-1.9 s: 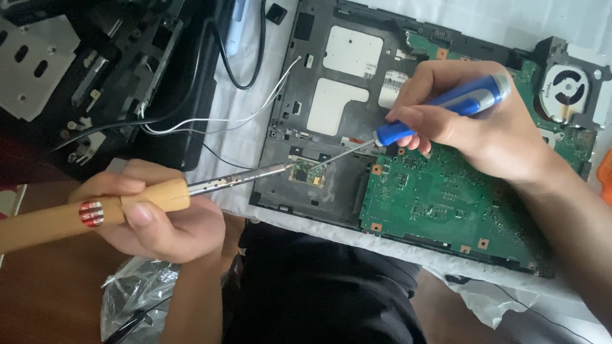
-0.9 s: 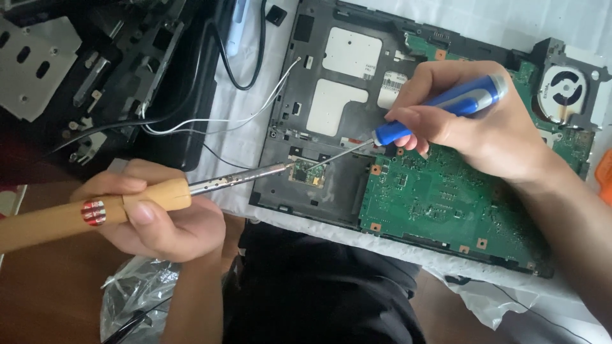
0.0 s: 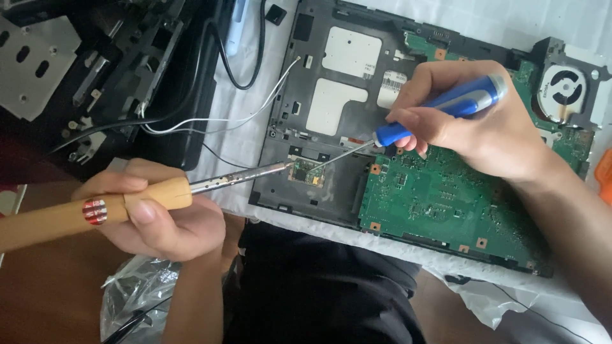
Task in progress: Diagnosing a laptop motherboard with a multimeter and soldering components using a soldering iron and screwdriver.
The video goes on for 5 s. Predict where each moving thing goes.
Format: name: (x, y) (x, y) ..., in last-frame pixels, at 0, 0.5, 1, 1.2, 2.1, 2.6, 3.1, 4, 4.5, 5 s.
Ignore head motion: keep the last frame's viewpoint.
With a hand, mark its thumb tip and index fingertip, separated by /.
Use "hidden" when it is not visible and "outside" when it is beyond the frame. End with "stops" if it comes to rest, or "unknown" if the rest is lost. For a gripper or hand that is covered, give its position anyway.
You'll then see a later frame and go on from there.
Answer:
wooden-handled soldering iron: (146, 200) (147, 200) (156, 197) (159, 197) (158, 196) (161, 199) (167, 194) (163, 195) (164, 195) (156, 200)
blue-handled screwdriver: (408, 127) (407, 126) (419, 114) (418, 114) (416, 115) (417, 114) (416, 115) (416, 114) (416, 116) (440, 97)
left hand: (137, 197)/(131, 179) (138, 197)/(130, 180) (153, 193)/(149, 177) (158, 192)/(154, 177) (155, 191)/(151, 176) (159, 192)/(156, 177) (165, 191)/(163, 176) (160, 191)/(162, 176) (160, 190)/(162, 177) (155, 204)/(147, 186)
right hand: (395, 119)/(398, 128) (395, 119)/(397, 127) (417, 102)/(412, 116) (414, 100)/(411, 114) (411, 100)/(408, 114) (412, 100)/(408, 115) (412, 99)/(409, 114) (411, 99)/(407, 114) (413, 100)/(408, 115) (450, 79)/(445, 98)

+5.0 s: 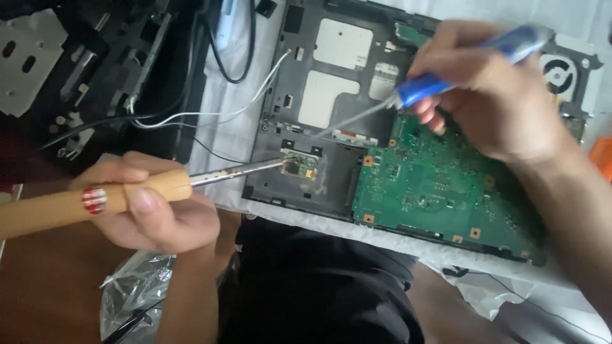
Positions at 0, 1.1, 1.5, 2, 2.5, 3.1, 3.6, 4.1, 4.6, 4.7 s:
wooden-handled soldering iron: (143, 193) (276, 109) (277, 104) (280, 105) stops
blue-handled screwdriver: (428, 85) (570, 108) (558, 125) (543, 131) (540, 132) (536, 132) stops
left hand: (144, 198)/(133, 178) (282, 112)/(272, 100) (285, 105)/(277, 97) (291, 103)/(280, 100) stops
right hand: (437, 66)/(433, 86) (609, 78)/(578, 96) (588, 98)/(564, 117) (565, 102)/(548, 125) (558, 104)/(541, 126) (552, 103)/(532, 124) stops

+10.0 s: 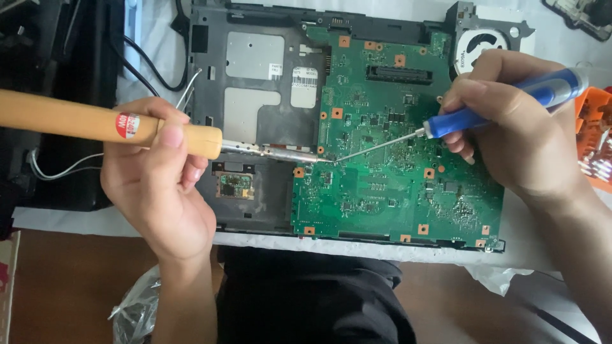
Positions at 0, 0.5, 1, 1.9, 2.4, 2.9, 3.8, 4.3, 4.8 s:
wooden-handled soldering iron: (175, 135) (176, 134) (174, 136) (167, 138) (170, 138) (175, 136) (159, 141) (162, 140) (163, 135)
left hand: (177, 128)/(180, 130) (180, 126)/(180, 127) (178, 128)/(177, 129) (170, 133)/(172, 132) (176, 132)/(175, 131) (179, 129)/(178, 130) (160, 137)/(162, 134) (164, 136)/(166, 135) (159, 133)/(158, 130)
right hand: (465, 89)/(456, 117) (471, 87)/(462, 114) (468, 87)/(459, 113) (463, 89)/(455, 117) (459, 93)/(469, 124) (475, 88)/(469, 113) (462, 89)/(457, 116) stops

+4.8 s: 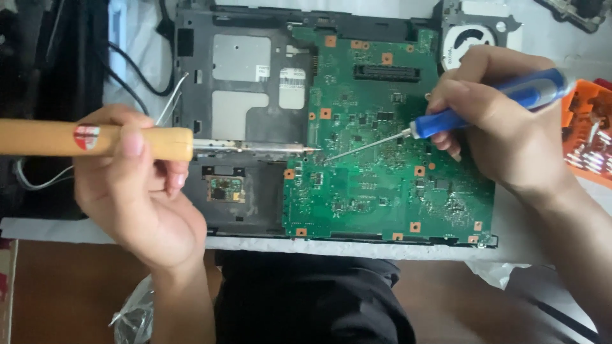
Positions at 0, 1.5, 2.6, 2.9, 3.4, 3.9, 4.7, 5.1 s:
wooden-handled soldering iron: (145, 141) (143, 153) (151, 154) (161, 150) (158, 151) (228, 164) (276, 171) (281, 171)
blue-handled screwdriver: (445, 120) (443, 119) (455, 109) (455, 108) (535, 71) (598, 136) (558, 190) (555, 201)
left hand: (139, 140)/(141, 137) (133, 151)/(138, 147) (140, 151)/(147, 152) (161, 147)/(163, 144) (143, 151)/(144, 147) (215, 169)/(213, 175) (279, 175)/(276, 180) (284, 175)/(281, 178)
right hand: (445, 87)/(439, 113) (445, 88)/(440, 116) (469, 80)/(459, 105) (468, 77)/(455, 104) (585, 27)/(546, 63) outside/(609, 130) (585, 170)/(575, 190) (583, 183)/(572, 199)

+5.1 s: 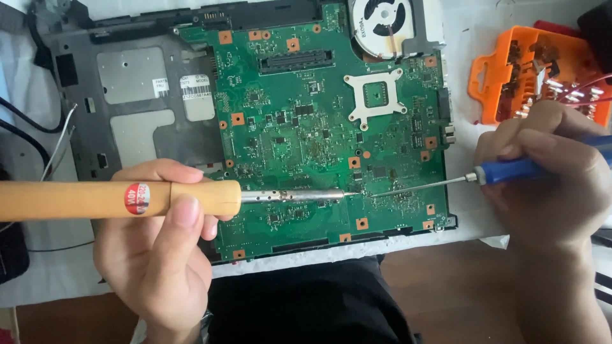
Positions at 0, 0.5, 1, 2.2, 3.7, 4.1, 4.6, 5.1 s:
wooden-handled soldering iron: (185, 199) (186, 198) (187, 196) (172, 202) (139, 195) (139, 198) (134, 196) (126, 193)
left hand: (185, 204)/(191, 205) (186, 202)/(194, 203) (190, 200)/(195, 200) (171, 205)/(181, 207) (129, 198)/(138, 187) (126, 201)/(137, 193) (124, 199)/(134, 189) (117, 194)/(132, 184)
right hand: (527, 146)/(521, 165) (521, 143)/(515, 165) (516, 142)/(513, 165) (510, 141)/(507, 165) (502, 156)/(503, 164) (514, 142)/(511, 165) (515, 144)/(515, 167) (511, 139)/(508, 163)

